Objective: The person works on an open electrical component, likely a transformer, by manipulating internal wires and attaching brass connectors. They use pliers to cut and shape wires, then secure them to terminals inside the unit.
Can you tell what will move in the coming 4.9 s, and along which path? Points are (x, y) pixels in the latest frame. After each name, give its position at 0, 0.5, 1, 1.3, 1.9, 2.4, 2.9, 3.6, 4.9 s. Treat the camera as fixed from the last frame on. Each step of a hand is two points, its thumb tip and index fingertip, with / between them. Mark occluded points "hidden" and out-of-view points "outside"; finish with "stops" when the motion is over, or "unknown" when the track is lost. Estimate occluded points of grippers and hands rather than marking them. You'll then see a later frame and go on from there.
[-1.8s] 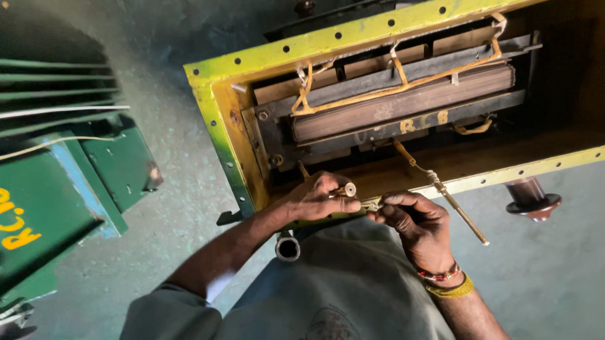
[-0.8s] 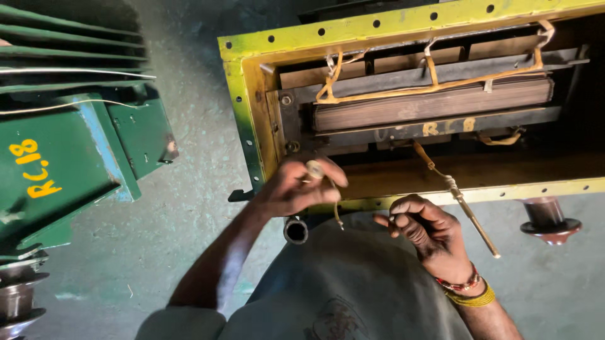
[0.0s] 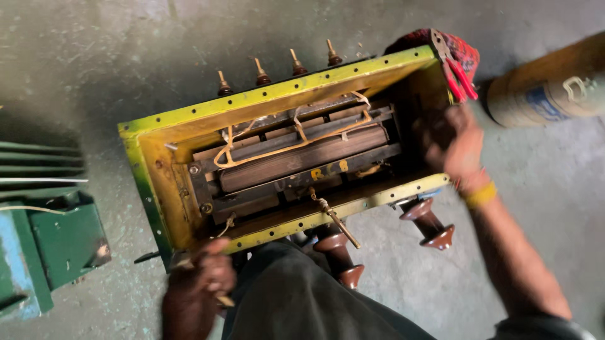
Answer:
red-handled pliers: (453, 66) (453, 66) (374, 186) (336, 246) (318, 218) (319, 224) (336, 259) (320, 248) (321, 261)
threaded brass terminal rod: (206, 285) (163, 248) (241, 210) (264, 195) (280, 204) (285, 213) (280, 249) (265, 227) (260, 239)
small metal ring fastener: hidden hidden (255, 210) (279, 187) (295, 190) (294, 191) (291, 202) (287, 218) (290, 235)
left hand: (204, 266)/(219, 251) (190, 243)/(188, 228) (256, 217)/(265, 206) (280, 195)/(285, 182) (283, 204)/(292, 182) (283, 211)/(293, 188) (286, 247)/(299, 227) (274, 223)/(283, 216) (263, 233)/(272, 226)

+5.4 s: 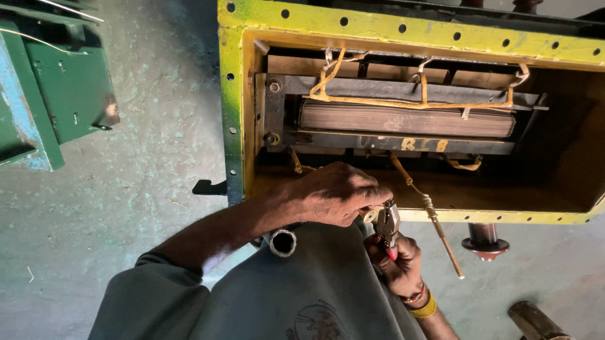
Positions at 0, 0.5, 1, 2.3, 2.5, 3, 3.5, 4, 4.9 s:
red-handled pliers: (389, 232) (394, 231) outside (583, 236) stops
threaded brass terminal rod: (368, 215) (371, 215) (349, 218) (363, 286) (293, 249) (331, 235) (319, 227) (320, 232) (311, 255)
paper-insulated lead wire: (302, 168) (302, 168) (302, 168) (302, 168) (302, 168) (302, 168) (302, 168) (302, 168) (314, 179)
small metal ring fastener: (389, 203) (390, 199) hidden hidden hidden (369, 218) (362, 228) (360, 245) (349, 259)
left hand: (369, 205)/(382, 197) (383, 215)/(382, 199) (372, 204)/(362, 203) (361, 265)/(395, 247) (325, 236)/(332, 215) (358, 224)/(360, 211) (350, 230)/(355, 220) (352, 243)/(351, 237) (344, 261)/(341, 253)
right hand: (376, 251)/(374, 247) (383, 255)/(384, 249) (594, 260)/(587, 263) (386, 271)/(391, 265) (391, 237)/(394, 231) (378, 225)/(376, 213) (374, 232)/(365, 224) (370, 247)/(363, 238) (349, 250)/(350, 255)

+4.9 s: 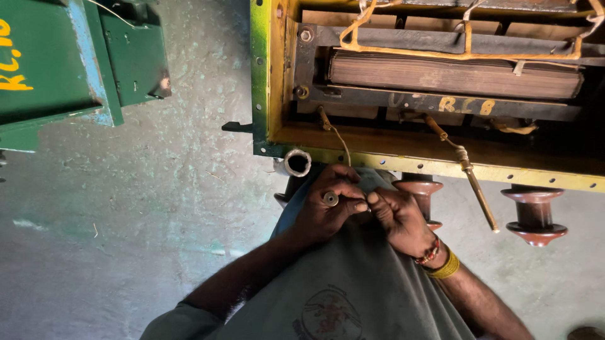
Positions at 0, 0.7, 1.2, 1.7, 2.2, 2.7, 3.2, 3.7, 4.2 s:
threaded brass terminal rod: (330, 198) (323, 193) (322, 193) (319, 188) (310, 183) (309, 183) (309, 184) (322, 185) (318, 194)
paper-insulated lead wire: (342, 144) (336, 137) (333, 133) (329, 132) (322, 127) (310, 129) (322, 126) (339, 131) (331, 135)
left hand: (363, 206)/(361, 198) (352, 196)/(350, 188) (350, 196)/(350, 187) (346, 190)/(345, 181) (340, 185)/(339, 177) (326, 182)/(329, 177) (334, 183)/(336, 174) (348, 187)/(348, 178) (345, 191)/(348, 183)
right hand: (369, 200)/(371, 208) (360, 191)/(358, 193) (358, 187)/(353, 194) (352, 186)/(349, 189) (345, 177)/(341, 183) (333, 181)/(333, 182) (343, 186)/(345, 182) (354, 194)/(355, 196) (353, 200)/(348, 199)

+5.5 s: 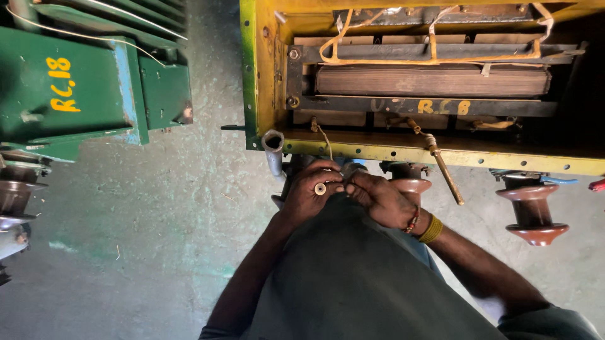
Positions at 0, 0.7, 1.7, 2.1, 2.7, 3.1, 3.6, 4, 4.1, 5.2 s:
threaded brass terminal rod: (320, 189) (317, 188) (309, 205) (308, 208) (304, 213) (306, 209) (308, 213) (307, 210) (307, 210) (309, 201)
paper-insulated lead wire: (327, 144) (326, 142) (317, 160) (315, 160) (309, 162) (309, 160) (309, 159) (309, 157) (310, 158) (314, 155)
left hand: (342, 188)/(340, 177) (340, 184)/(336, 173) (311, 204)/(311, 208) (307, 205)/(307, 209) (310, 219)/(303, 208) (309, 213)/(302, 205) (307, 215)/(303, 204) (308, 216)/(306, 205) (308, 215)/(304, 204) (317, 207)/(309, 197)
right hand: (348, 190)/(346, 189) (344, 187)/(346, 188) (326, 202)/(321, 196) (325, 202)/(321, 195) (320, 207)/(315, 200) (320, 207)/(314, 198) (320, 207)/(315, 198) (320, 207)/(314, 197) (320, 206)/(315, 197) (322, 198)/(316, 189)

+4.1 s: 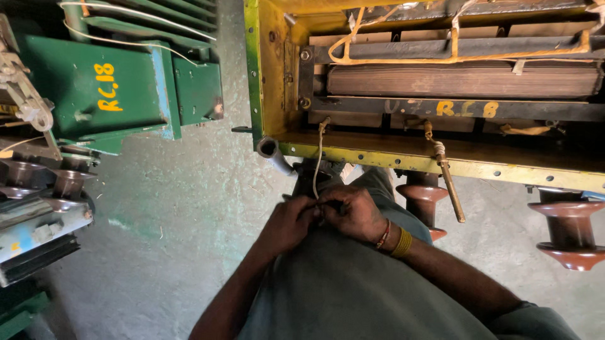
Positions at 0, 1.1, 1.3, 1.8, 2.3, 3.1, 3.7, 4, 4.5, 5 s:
right hand: (325, 209)/(321, 200) (327, 201)/(322, 192) (329, 198)/(324, 189) (330, 199)/(325, 190) stops

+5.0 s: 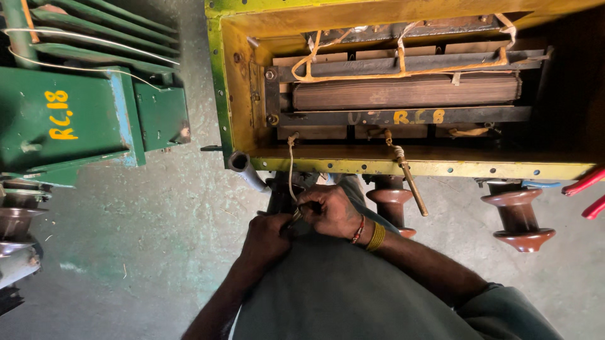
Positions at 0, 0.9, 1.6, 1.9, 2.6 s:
red-handled pliers: (588, 191) outside (353, 256) (284, 219) (272, 203)
paper-insulated lead wire: (291, 170) (301, 173) (303, 175) (298, 180) (295, 178)
left hand: (290, 230)/(292, 219) (311, 219)/(313, 218) (312, 222)/(301, 220) (293, 227)/(312, 229) (277, 228)/(288, 230)
right hand: (308, 210)/(300, 201) (585, 176)/outside (375, 277)/(385, 277) (343, 249)/(347, 245) (326, 238)/(329, 232)

